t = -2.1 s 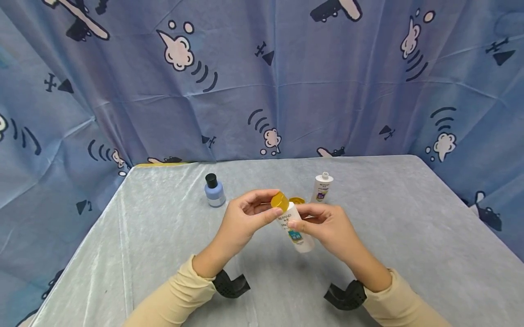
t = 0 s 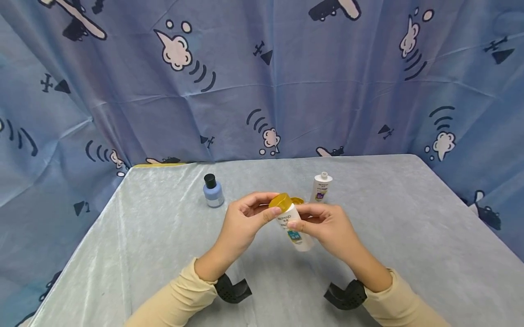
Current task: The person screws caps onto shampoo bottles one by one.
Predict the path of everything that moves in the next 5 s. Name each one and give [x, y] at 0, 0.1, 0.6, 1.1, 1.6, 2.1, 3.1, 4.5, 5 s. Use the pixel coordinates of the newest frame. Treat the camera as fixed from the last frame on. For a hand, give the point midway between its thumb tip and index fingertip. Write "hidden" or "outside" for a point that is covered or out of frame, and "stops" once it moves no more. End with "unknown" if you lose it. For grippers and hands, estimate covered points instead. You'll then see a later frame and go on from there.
white shampoo bottle with teal label: [294, 228] [293, 230] [293, 233] [292, 238] [292, 220] [282, 190] [261, 173] [263, 189] [263, 188]
yellow bottle cap: [281, 203] [280, 203] [282, 205] [282, 210] [281, 192] [277, 166] [262, 152] [263, 173] [263, 173]
left hand: [290, 203] [290, 203] [291, 204] [290, 208] [290, 194] [283, 177] [267, 160] [269, 176] [282, 166]
right hand: [297, 217] [297, 218] [297, 220] [296, 223] [296, 207] [289, 179] [272, 161] [275, 175] [285, 165]

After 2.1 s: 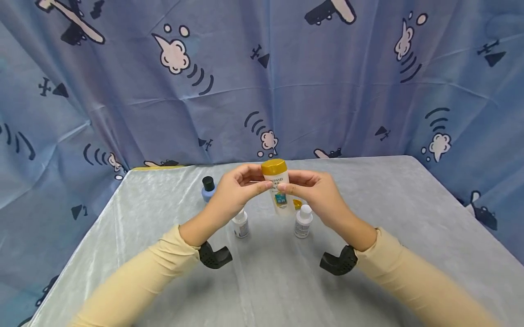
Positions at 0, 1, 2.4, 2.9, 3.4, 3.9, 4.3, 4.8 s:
white shampoo bottle with teal label: [279, 192] [257, 173] [260, 190] [264, 190] stops
yellow bottle cap: [274, 167] [260, 154] [261, 175] stops
left hand: [280, 178] [265, 162] [267, 178] [280, 168] [297, 183] [307, 194] [306, 194] [306, 198]
right hand: [287, 180] [270, 163] [273, 177] [283, 167] [301, 163] [324, 161] [340, 167] [333, 182]

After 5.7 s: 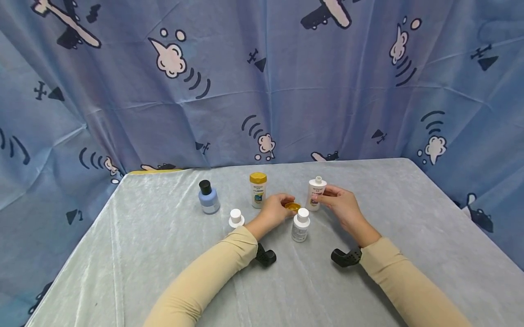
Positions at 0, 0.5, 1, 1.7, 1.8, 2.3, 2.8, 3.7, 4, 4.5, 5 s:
white shampoo bottle with purple label: [315, 193] [319, 192] [333, 181] [328, 178] [328, 179] [307, 195] [303, 206] [295, 217] [292, 222] [290, 226] [289, 229]
yellow bottle cap: [292, 207] [294, 203] [290, 191] [274, 188] [272, 187] [264, 192] [264, 197] [261, 199] [263, 203] [265, 210] [267, 215]
left hand: [304, 207] [304, 203] [301, 191] [283, 187] [281, 187] [272, 191] [271, 196] [269, 198] [270, 202] [274, 207] [275, 212]
right hand: [323, 191] [327, 188] [331, 178] [315, 178] [313, 179] [302, 192] [298, 203] [294, 214] [292, 216] [290, 222] [288, 226]

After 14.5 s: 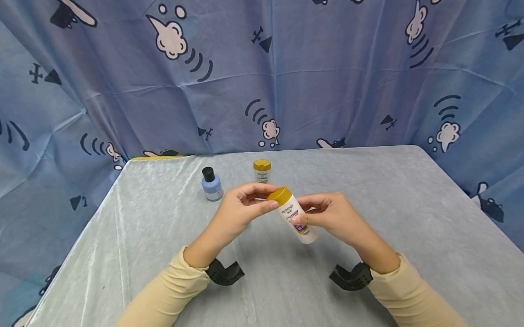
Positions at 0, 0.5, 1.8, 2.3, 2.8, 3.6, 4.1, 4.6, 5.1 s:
white shampoo bottle with purple label: [297, 220] [296, 223] [298, 231] [297, 240] [295, 215] [293, 220] [294, 214] [295, 216] [294, 225]
yellow bottle cap: [280, 196] [280, 198] [280, 206] [281, 213] [277, 193] [279, 196] [279, 192] [281, 194] [283, 197]
left hand: [286, 197] [287, 198] [291, 205] [287, 210] [285, 194] [289, 198] stops
right hand: [299, 213] [298, 214] [301, 222] [299, 229] [295, 210] [296, 213] [296, 209] [297, 212] [299, 215]

